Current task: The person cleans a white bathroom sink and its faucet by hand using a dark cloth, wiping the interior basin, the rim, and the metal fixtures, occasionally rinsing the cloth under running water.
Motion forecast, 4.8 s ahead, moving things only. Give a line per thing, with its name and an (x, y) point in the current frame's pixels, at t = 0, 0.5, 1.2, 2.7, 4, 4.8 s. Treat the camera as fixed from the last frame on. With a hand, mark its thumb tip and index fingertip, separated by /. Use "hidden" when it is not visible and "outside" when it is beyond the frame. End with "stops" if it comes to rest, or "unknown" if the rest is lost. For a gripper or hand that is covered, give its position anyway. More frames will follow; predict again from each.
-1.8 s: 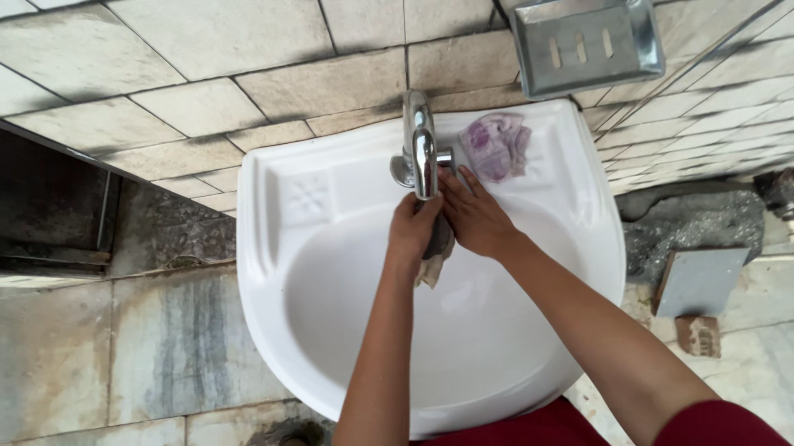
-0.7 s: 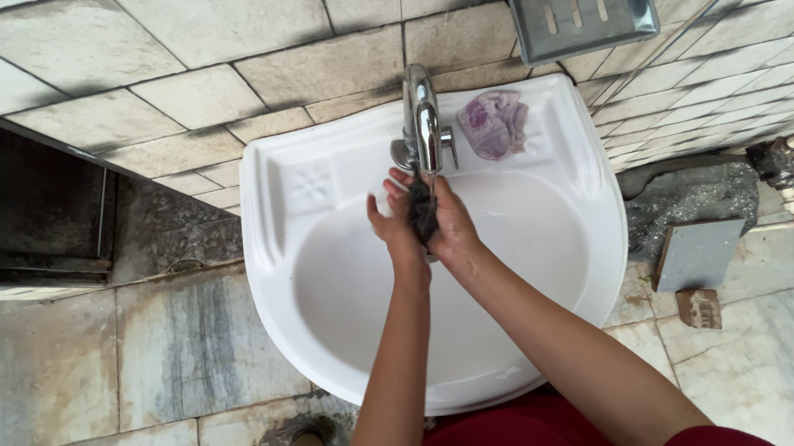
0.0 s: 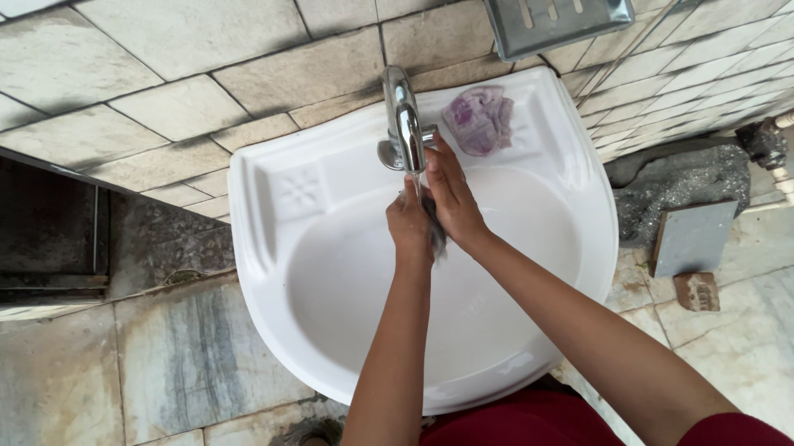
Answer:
dark and beige cloth: (433, 225) (418, 212) (412, 223) (417, 245) stops
left hand: (406, 179)/(429, 196) (388, 169)/(413, 195) (383, 192)/(392, 191) (421, 224)/(412, 230) (406, 220)/(397, 224) (402, 224)/(399, 223)
right hand: (432, 163)/(417, 148) (421, 186)/(401, 179) (427, 231)/(419, 219) (434, 242)/(426, 234) (417, 217)/(409, 218) (417, 232)/(413, 217)

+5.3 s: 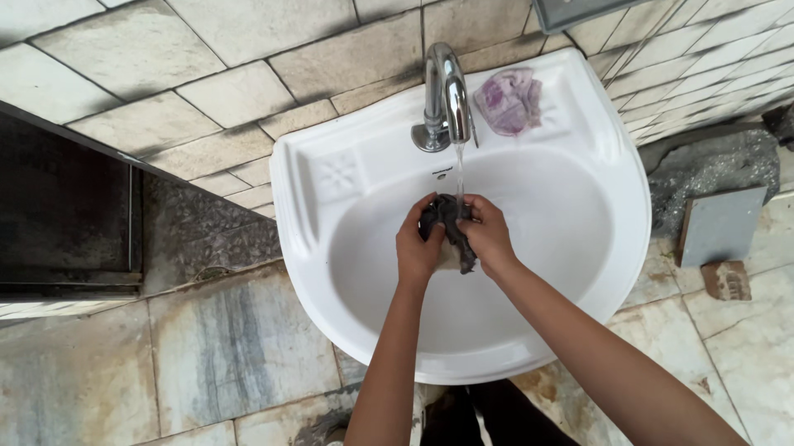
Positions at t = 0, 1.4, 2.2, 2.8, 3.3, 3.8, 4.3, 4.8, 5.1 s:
dark and beige cloth: (448, 229) (463, 211) (462, 259) (436, 252) (456, 295) (393, 293) (539, 212) (373, 312) (494, 325)
chrome faucet handle: (471, 128) (471, 128) (472, 118) (460, 122) (447, 126) stops
left hand: (440, 227)/(432, 195) (430, 216)/(432, 188) (457, 178)/(472, 191) (336, 239)/(319, 201) (331, 247)/(294, 218) stops
right hand: (461, 222)/(456, 201) (477, 213)/(473, 203) (463, 141)/(480, 109) (427, 257)/(447, 218) (452, 335)/(437, 315) (372, 327)/(368, 292) (500, 244)/(504, 208) (341, 333)/(345, 297) (468, 350)/(453, 336)

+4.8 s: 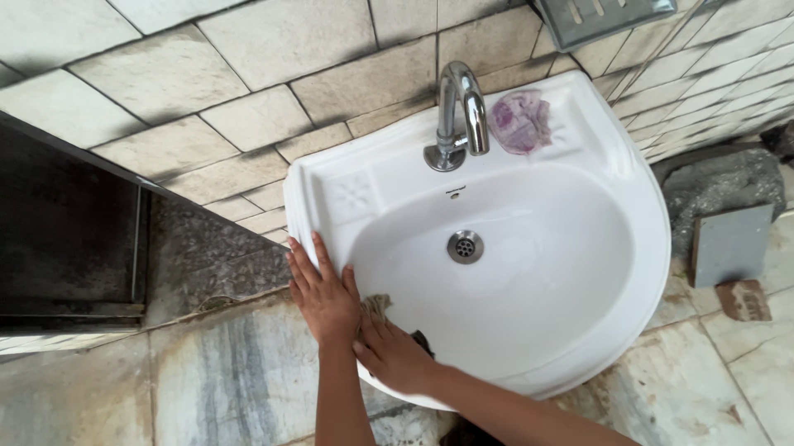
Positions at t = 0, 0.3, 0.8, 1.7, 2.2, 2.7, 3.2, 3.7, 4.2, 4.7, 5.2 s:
dark and beige cloth: (391, 328) (515, 340) (475, 329) (458, 339) (553, 276) (554, 269) (426, 331) (547, 242) (517, 266) (401, 289) (519, 234)
left hand: (346, 262)/(312, 232) (347, 261)/(312, 231) (347, 263)/(310, 232) (368, 290)/(338, 252) (367, 292)/(329, 255) (362, 295)/(327, 254) (363, 297)/(327, 254) (365, 296)/(327, 253) (362, 290)/(316, 249) (361, 280)/(311, 242) (364, 278)/(310, 239)
right hand: (359, 351)/(360, 315) (490, 366)/(473, 353) (457, 360)/(454, 349) (446, 365)/(431, 343) (538, 304)/(521, 281) (550, 301)/(524, 276) (429, 356)/(416, 331) (521, 282)/(518, 244) (522, 298)/(492, 274) (394, 328)/(383, 294) (512, 281)/(496, 242)

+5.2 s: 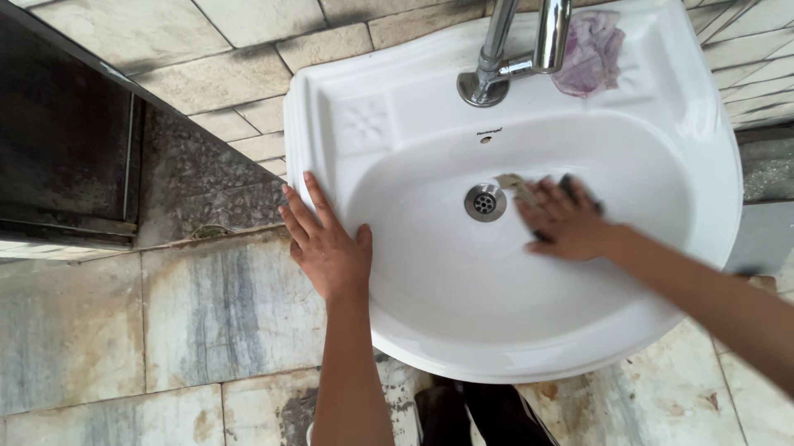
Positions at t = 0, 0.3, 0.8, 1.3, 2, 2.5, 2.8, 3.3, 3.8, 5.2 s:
dark and beige cloth: (546, 201) (439, 275) (480, 240) (457, 212) (542, 203) (562, 223) (479, 230) (474, 312) (298, 233) (427, 86)
left hand: (362, 229)/(303, 176) (363, 224)/(299, 171) (363, 220)/(299, 166) (365, 214)/(298, 164) (365, 207)/(296, 160) (363, 206)/(295, 159) (365, 204)/(297, 159) (353, 189)/(298, 157) (210, 248)/(209, 218) (330, 183)/(293, 151)
right hand: (527, 253)/(516, 207) (434, 315)/(414, 281) (471, 283)/(459, 243) (435, 250)/(439, 202) (502, 248)/(518, 180) (539, 261)/(513, 220) (446, 260)/(455, 204) (484, 349)/(445, 320) (307, 278)/(281, 251) (444, 110)/(431, 80)

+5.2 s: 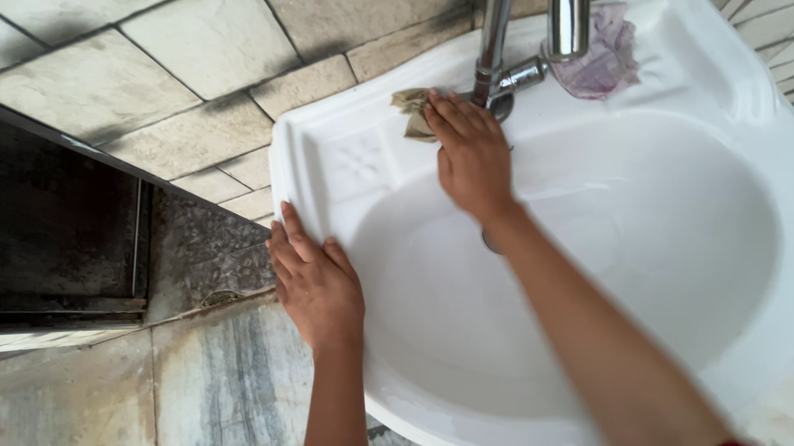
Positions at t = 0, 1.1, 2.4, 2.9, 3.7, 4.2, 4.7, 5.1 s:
dark and beige cloth: (424, 114) (331, 149) (430, 161) (430, 161) (451, 160) (608, 97) (619, 109) (700, 166)
left hand: (326, 235)/(280, 205) (327, 240)/(284, 211) (327, 240)/(283, 211) (324, 238)/(279, 209) (327, 240)/(280, 208) (319, 236)/(271, 203) stops
right hand: (446, 137)/(427, 107) (359, 191)/(333, 169) outside outside (380, 187)/(361, 143) (610, 113)/(606, 59) (617, 91)/(631, 42) (726, 167)/(714, 101)

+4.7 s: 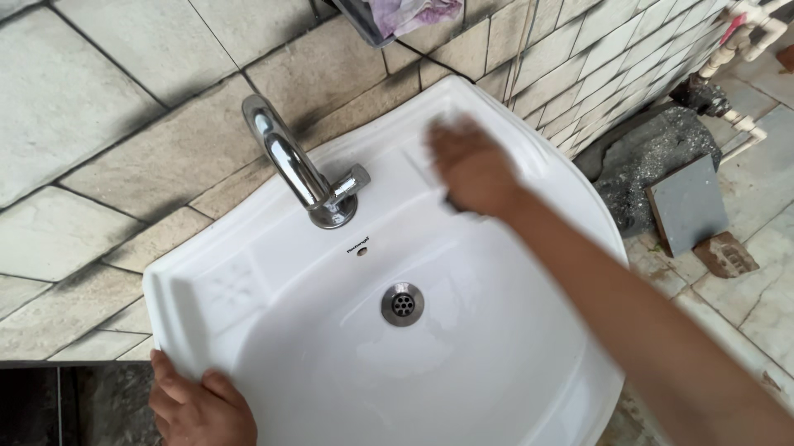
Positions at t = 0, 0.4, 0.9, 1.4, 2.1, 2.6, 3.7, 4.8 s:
dark and beige cloth: (454, 173) (521, 204) (366, 177) (374, 296) (406, 298) (429, 303) (431, 293) (407, 302)
chrome faucet handle: (354, 180) (354, 180) (353, 183) (366, 177) (366, 177) (366, 177) (366, 169) (360, 166)
left hand: (203, 370)/(145, 356) (202, 367)/(141, 354) (203, 370)/(149, 356) (346, 309)/(306, 291) (379, 279)/(384, 287) (409, 311)/(397, 282) (412, 285)/(399, 255) (374, 278)/(371, 256)
right hand: (433, 168)/(428, 131) (522, 207)/(489, 163) (381, 203)/(339, 194) (359, 273)/(356, 265) (388, 282)/(390, 270) (421, 289)/(400, 268) (370, 242)/(386, 172) (383, 242)/(387, 244)

